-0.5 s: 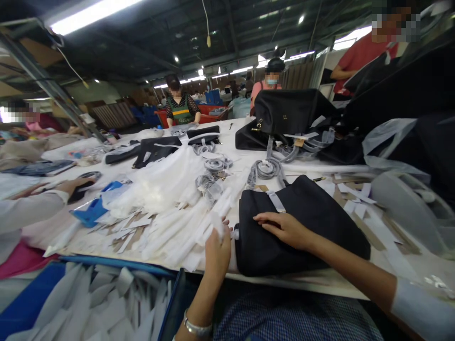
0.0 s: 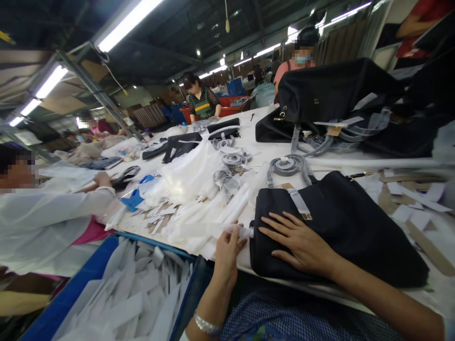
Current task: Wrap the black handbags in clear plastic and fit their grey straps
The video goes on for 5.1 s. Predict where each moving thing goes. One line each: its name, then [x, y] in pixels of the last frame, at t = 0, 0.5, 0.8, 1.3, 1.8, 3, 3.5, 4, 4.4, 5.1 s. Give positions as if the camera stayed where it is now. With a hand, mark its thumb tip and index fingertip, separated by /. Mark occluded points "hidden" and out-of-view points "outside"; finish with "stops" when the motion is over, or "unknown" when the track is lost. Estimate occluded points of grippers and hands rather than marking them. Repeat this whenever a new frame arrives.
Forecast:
black handbag: [331, 232] [334, 231] [333, 231] [335, 231] [336, 231] [317, 238] [311, 237] [314, 236] [313, 236] [310, 235]
clear plastic strip: [210, 230] [216, 230] [219, 232] [233, 226] [277, 204] [285, 227] [300, 229] stops
left hand: [235, 225]/[237, 224] [247, 226]/[246, 228] [247, 226]/[249, 227] [230, 216]/[231, 220] [276, 223]/[279, 218] [301, 238]/[313, 228] [320, 252]/[326, 232] stops
right hand: [274, 253]/[259, 230] [275, 251]/[260, 230] [274, 252]/[259, 230] [274, 251]/[260, 230] [274, 253]/[261, 230] [331, 216]/[325, 217] [418, 237]/[406, 223] unknown

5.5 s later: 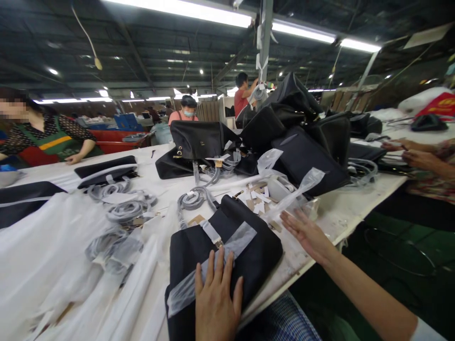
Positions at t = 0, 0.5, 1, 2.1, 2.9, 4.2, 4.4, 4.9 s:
clear plastic strip: [213, 266] [212, 266] [212, 265] [206, 273] [193, 284] [213, 264] [214, 265] [222, 262]
clear plastic strip: [297, 194] [293, 198] [295, 192] [237, 230] [236, 242] [233, 245] stops
left hand: [236, 275]/[234, 252] [236, 277]/[233, 253] [234, 277]/[233, 253] [237, 278]/[234, 254] [212, 266]/[210, 252] [207, 269]/[213, 257] [208, 268]/[213, 257] [197, 279]/[199, 256]
right hand: [289, 215]/[291, 205] [277, 214]/[276, 208] [294, 194]/[293, 197] [239, 236]/[230, 233] [229, 264]/[215, 249] [253, 237]/[256, 227] [251, 235]/[253, 228] [255, 236]/[247, 225]

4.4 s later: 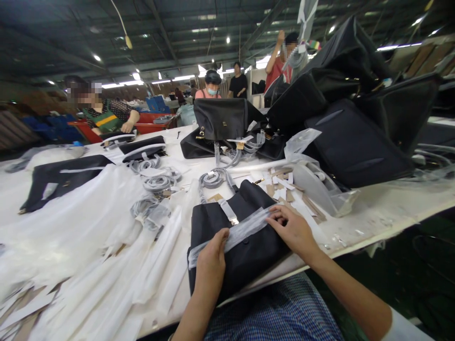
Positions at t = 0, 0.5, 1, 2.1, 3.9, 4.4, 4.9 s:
black handbag: [238, 239] [242, 240] [243, 237] [244, 229] [239, 236] stops
clear plastic strip: [229, 239] [237, 237] [238, 239] [241, 236] [229, 239] stops
left hand: [223, 239]/[228, 232] [214, 247]/[216, 229] [207, 250]/[224, 239] [212, 250]/[217, 251] [225, 276]/[212, 249] stops
right hand: [267, 218]/[270, 212] [272, 220]/[265, 208] [272, 223]/[265, 203] [271, 221]/[264, 201] [336, 180]/[334, 182] unknown

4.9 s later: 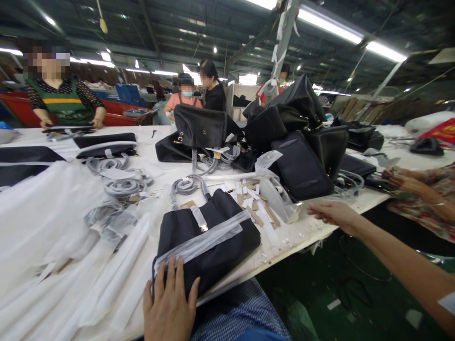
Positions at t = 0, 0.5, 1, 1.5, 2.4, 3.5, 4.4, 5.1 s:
clear plastic strip: [198, 246] [200, 245] [193, 249] [202, 242] [207, 244] [199, 245] stops
left hand: [192, 280]/[181, 257] [193, 279]/[181, 257] [193, 284]/[177, 259] [194, 286]/[176, 260] [195, 284]/[177, 259] [191, 286]/[179, 258] [186, 286]/[171, 259] [186, 288]/[176, 260]
right hand: [307, 204]/[308, 210] [309, 223]/[307, 222] [188, 259]/[192, 263] [157, 269]/[168, 272] [163, 264]/[166, 272] [200, 235]/[201, 232] [286, 198]/[283, 196] [289, 194]/[290, 200]

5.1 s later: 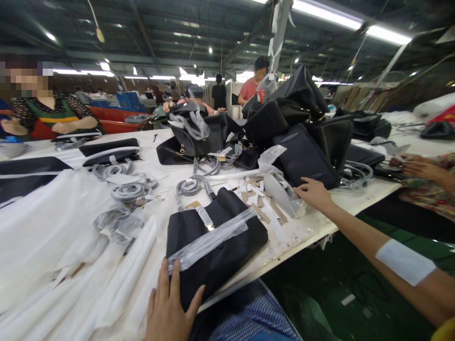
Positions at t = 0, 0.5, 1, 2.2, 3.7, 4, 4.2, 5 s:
black handbag: [215, 243] [215, 244] [214, 245] [217, 236] hidden [188, 257] [202, 265] [223, 243]
clear plastic strip: [206, 245] [206, 246] [206, 244] [208, 242] [217, 242] stops
clear plastic strip: [224, 229] [224, 229] [224, 229] [226, 227] [239, 227] stops
white foam piece: hidden hidden hidden hidden hidden hidden outside [274, 172]
left hand: [197, 288]/[185, 260] [195, 287]/[184, 258] [199, 284]/[173, 260] [199, 288]/[174, 261] outside unknown
right hand: [295, 188]/[296, 194] [321, 205]/[317, 210] [326, 219]/[322, 219] [183, 257]/[200, 250] unknown

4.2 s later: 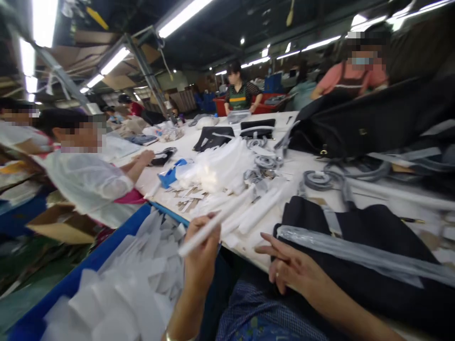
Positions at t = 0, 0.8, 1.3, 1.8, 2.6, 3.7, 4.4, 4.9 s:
black handbag: [355, 265] [363, 266] [392, 242] [411, 246] [418, 247] [394, 249] [404, 248] [391, 247]
white foam piece: [217, 220] outside outside [428, 226] outside [439, 274] [450, 280] [415, 262]
left hand: [216, 223]/[213, 219] [415, 226]/[429, 221] [410, 234]/[417, 225] [419, 235]/[420, 229] [437, 250]/[450, 248] [434, 266]/[438, 266] [442, 255]/outside [414, 250]/[409, 240]
right hand: [277, 252]/[262, 232] outside outside [434, 239]/[437, 239] outside outside outside/[450, 320] outside/[449, 320]

